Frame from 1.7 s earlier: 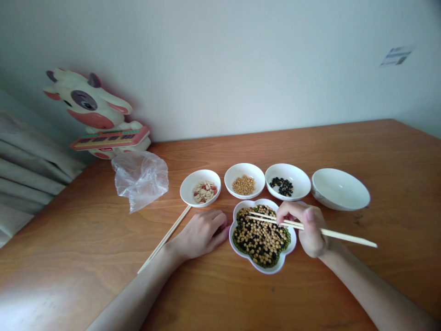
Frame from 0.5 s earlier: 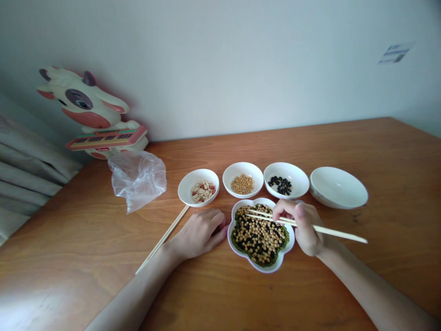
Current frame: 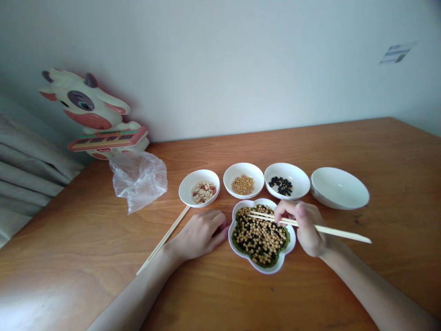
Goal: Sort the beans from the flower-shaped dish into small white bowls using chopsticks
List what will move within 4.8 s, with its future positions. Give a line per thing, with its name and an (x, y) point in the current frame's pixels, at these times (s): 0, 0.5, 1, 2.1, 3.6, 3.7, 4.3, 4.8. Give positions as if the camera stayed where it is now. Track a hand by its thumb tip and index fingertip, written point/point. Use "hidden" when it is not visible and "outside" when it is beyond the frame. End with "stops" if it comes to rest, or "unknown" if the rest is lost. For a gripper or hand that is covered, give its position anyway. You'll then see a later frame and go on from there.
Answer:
pair of wooden chopsticks: (306, 226) (312, 224) (317, 211) (303, 226) (302, 224) (301, 224) (301, 225) (305, 224)
right hand: (300, 208)/(281, 227) (312, 204)/(284, 226) (344, 191)/(296, 200) (299, 207)/(277, 227) (298, 206)/(278, 227) (296, 206)/(277, 228) (296, 206)/(276, 228) (308, 205)/(281, 228)

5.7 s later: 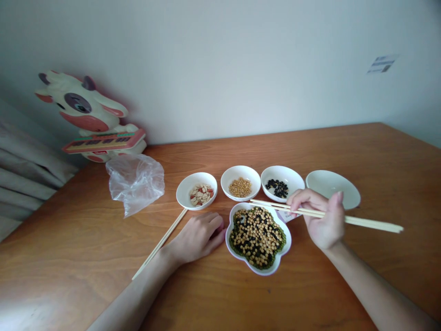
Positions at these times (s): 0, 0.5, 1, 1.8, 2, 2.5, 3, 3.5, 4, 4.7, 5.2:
pair of wooden chopsticks: (319, 214) (301, 214) (305, 218) (306, 217) (311, 215) (312, 207) (296, 222) (291, 224) (292, 225) (316, 214) (298, 220)
right hand: (342, 190)/(295, 213) (309, 187)/(283, 219) (306, 193)/(285, 229) (305, 194)/(287, 230) (322, 188)/(292, 223) (328, 183)/(286, 200) (295, 200)/(272, 228) (286, 205)/(269, 230) (287, 205)/(269, 231) (338, 192)/(292, 213) (302, 197)/(277, 227)

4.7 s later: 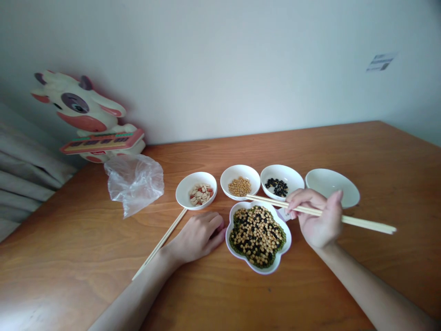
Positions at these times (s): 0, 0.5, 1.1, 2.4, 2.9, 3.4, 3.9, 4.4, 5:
pair of wooden chopsticks: (316, 212) (298, 218) (296, 217) (294, 219) (291, 223) (291, 223) (318, 220) (310, 215) (301, 220)
right hand: (338, 190)/(291, 212) (301, 196)/(277, 226) (295, 196)/(275, 226) (293, 201)/(271, 225) (289, 208)/(268, 226) (288, 209)/(267, 227) (337, 199)/(289, 215) (321, 188)/(291, 226) (301, 195)/(283, 232)

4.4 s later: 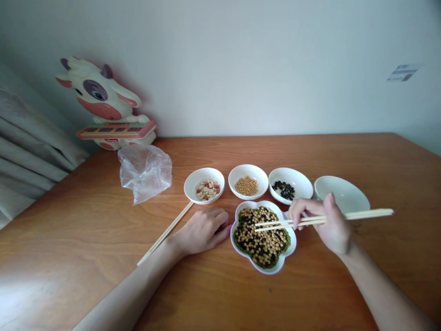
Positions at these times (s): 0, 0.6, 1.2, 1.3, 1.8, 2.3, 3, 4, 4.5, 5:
pair of wooden chopsticks: (320, 220) (310, 224) (312, 225) (314, 224) (375, 216) (345, 216) (304, 231) (333, 217) (321, 225) (305, 230)
left hand: (231, 227)/(224, 230) (231, 227)/(224, 231) (231, 227)/(223, 231) (230, 227)/(223, 230) (231, 228)/(224, 230) (230, 225)/(228, 225) (230, 223)/(227, 226) (230, 224)/(228, 227) (229, 223)/(229, 223) (228, 223)/(227, 227)
right hand: (334, 194)/(299, 229) (312, 199)/(289, 235) (310, 203)/(290, 237) (315, 201)/(293, 236) (439, 204)/(350, 207) (372, 191)/(317, 216) (306, 210)/(281, 237) (362, 199)/(305, 207) (335, 202)/(293, 226) (304, 211)/(279, 233)

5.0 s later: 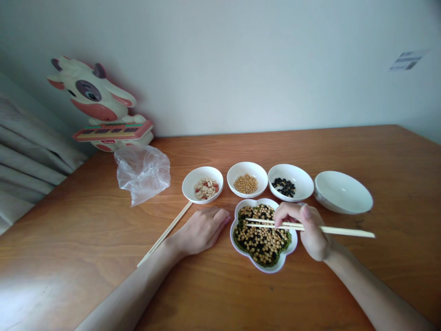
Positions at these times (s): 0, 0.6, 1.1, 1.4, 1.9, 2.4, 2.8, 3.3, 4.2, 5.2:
pair of wooden chopsticks: (306, 228) (302, 228) (303, 227) (302, 227) (307, 227) (320, 206) (329, 220) (308, 231) (302, 232) (323, 218)
right hand: (304, 209)/(279, 231) (299, 208)/(275, 229) (302, 208)/(277, 231) (302, 209)/(276, 231) (313, 207)/(282, 231) (346, 188)/(296, 199) (342, 198)/(295, 218) (305, 217)/(279, 227) (292, 219)/(275, 228) (345, 203)/(292, 206)

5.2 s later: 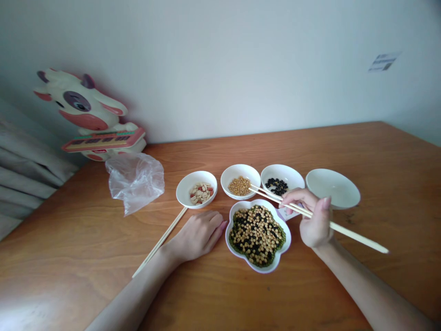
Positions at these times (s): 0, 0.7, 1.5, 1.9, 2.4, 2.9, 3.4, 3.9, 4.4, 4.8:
pair of wooden chopsticks: (312, 215) (327, 212) (319, 213) (322, 214) (320, 214) (335, 213) (317, 213) (310, 219) (304, 216) (304, 214)
right hand: (331, 200)/(284, 206) (325, 191)/(298, 219) (313, 195)/(293, 221) (317, 195)/(294, 221) (315, 196)/(294, 222) (347, 192)/(302, 216) (334, 196)/(288, 205) (311, 200)/(284, 224) (303, 197)/(281, 222) (309, 194)/(283, 221)

